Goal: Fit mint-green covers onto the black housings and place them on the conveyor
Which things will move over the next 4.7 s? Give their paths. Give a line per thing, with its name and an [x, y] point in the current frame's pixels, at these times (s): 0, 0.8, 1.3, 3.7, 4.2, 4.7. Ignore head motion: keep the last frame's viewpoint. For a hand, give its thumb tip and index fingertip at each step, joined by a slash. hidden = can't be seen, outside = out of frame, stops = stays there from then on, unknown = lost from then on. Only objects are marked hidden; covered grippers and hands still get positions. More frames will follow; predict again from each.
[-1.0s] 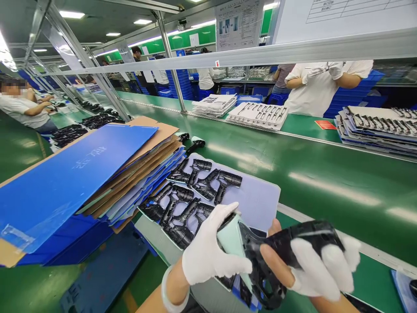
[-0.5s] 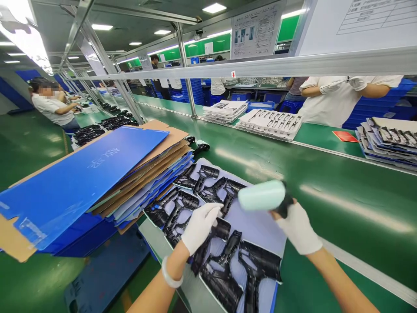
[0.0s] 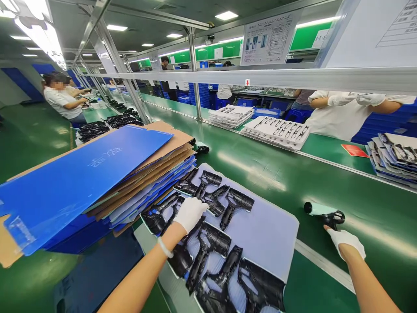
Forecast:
mint and black hair dryer housing: [269, 213] [253, 196] stops
mint and black housing half: [214, 202] [179, 209] [214, 237] [248, 273] [250, 305] [247, 310]
mint and black housing half: [236, 203] [246, 232] [225, 261] [251, 295] [259, 297] [259, 300]
left hand: [208, 210]/[207, 211] [180, 207]/[168, 190] [214, 244]/[224, 225] [222, 257]/[234, 237] [242, 309]/[236, 238] outside/[240, 243]

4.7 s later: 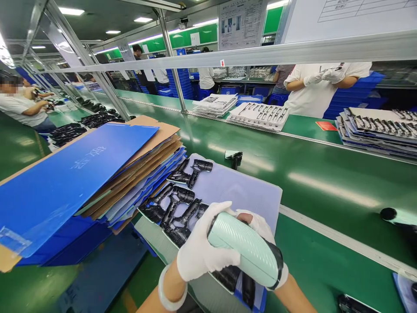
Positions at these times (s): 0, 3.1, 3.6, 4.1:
mint and black housing half: [241, 252] [244, 160] stops
mint and black housing half: [249, 243] [247, 162] stops
mint and black housing half: [180, 173] [174, 168] [158, 182] [197, 202]
mint and black housing half: [199, 168] [193, 161] [201, 175] [200, 214]
left hand: [241, 261]/[231, 205] [170, 175]/[172, 176] [152, 181]/[143, 173] [204, 216]/[205, 197]
right hand: [241, 228]/[238, 228] [198, 176]/[199, 170] [220, 186]/[218, 178] [230, 216]/[229, 202]

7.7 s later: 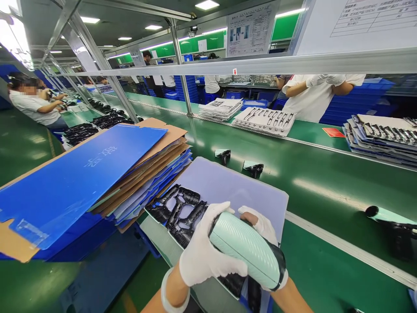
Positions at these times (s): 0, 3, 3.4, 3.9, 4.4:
mint and black housing half: [242, 252] [284, 172] stops
mint and black housing half: [251, 244] [284, 174] stops
mint and black housing half: [226, 268] [226, 268] [215, 245] [195, 222] hidden
mint and black housing half: hidden [257, 256] [258, 254] [258, 267] [231, 239]
left hand: [249, 280]/[227, 204] [210, 288]/[217, 283] [210, 245]/[196, 260] [186, 211]/[180, 195] unknown

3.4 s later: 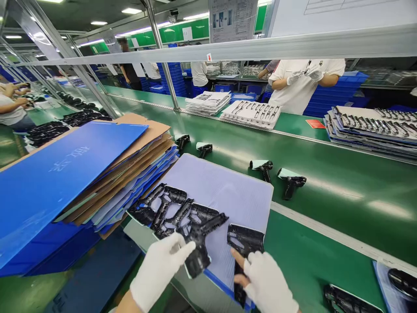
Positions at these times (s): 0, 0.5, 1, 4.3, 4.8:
mint and black housing half: [199, 243] [177, 222] hidden [229, 252] [232, 259]
mint and black housing half: [244, 245] [242, 259] [214, 235] [235, 242] [241, 252]
left hand: [193, 244]/[178, 261] [166, 212]/[160, 195] unknown
right hand: [239, 265]/[236, 246] [249, 270]/[255, 259] [230, 242]/[228, 224] unknown

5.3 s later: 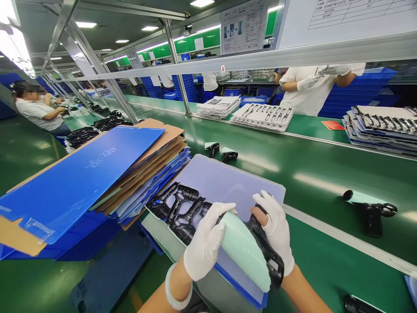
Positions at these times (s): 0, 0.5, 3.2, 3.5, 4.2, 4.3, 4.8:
mint and black housing half: [242, 252] [246, 250] [249, 165] stops
mint and black housing half: [253, 248] [254, 245] [248, 167] stops
mint and black housing half: [186, 224] [186, 224] [186, 224] [173, 229] [201, 207] [204, 210] [212, 219]
mint and black housing half: hidden hidden [214, 218] [214, 216] [224, 225] [223, 226] [226, 225]
left hand: [223, 221]/[236, 206] [251, 251]/[236, 203] [182, 226]/[167, 224] [169, 229]/[169, 225] [207, 220]/[211, 204] [206, 213]/[216, 202] [212, 210]/[224, 202]
right hand: [255, 212]/[249, 207] [249, 214]/[245, 207] [261, 204]/[260, 195] [198, 243]/[200, 226] [239, 232]/[239, 219] [238, 230]/[237, 214] [241, 229]/[235, 212]

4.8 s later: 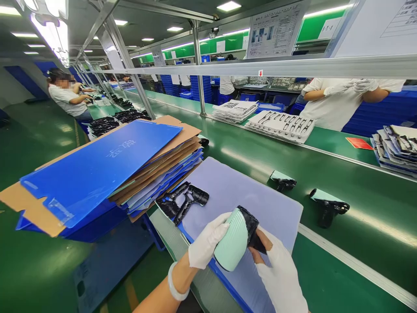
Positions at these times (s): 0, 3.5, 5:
mint and black housing half: [229, 231] [254, 270] [260, 270]
mint and black housing half: [238, 237] [265, 267] [270, 274]
left hand: [229, 221]/[240, 213] [247, 257]/[246, 221] [246, 228]/[255, 226]
right hand: [255, 245]/[251, 226] [259, 233]/[254, 226] unknown

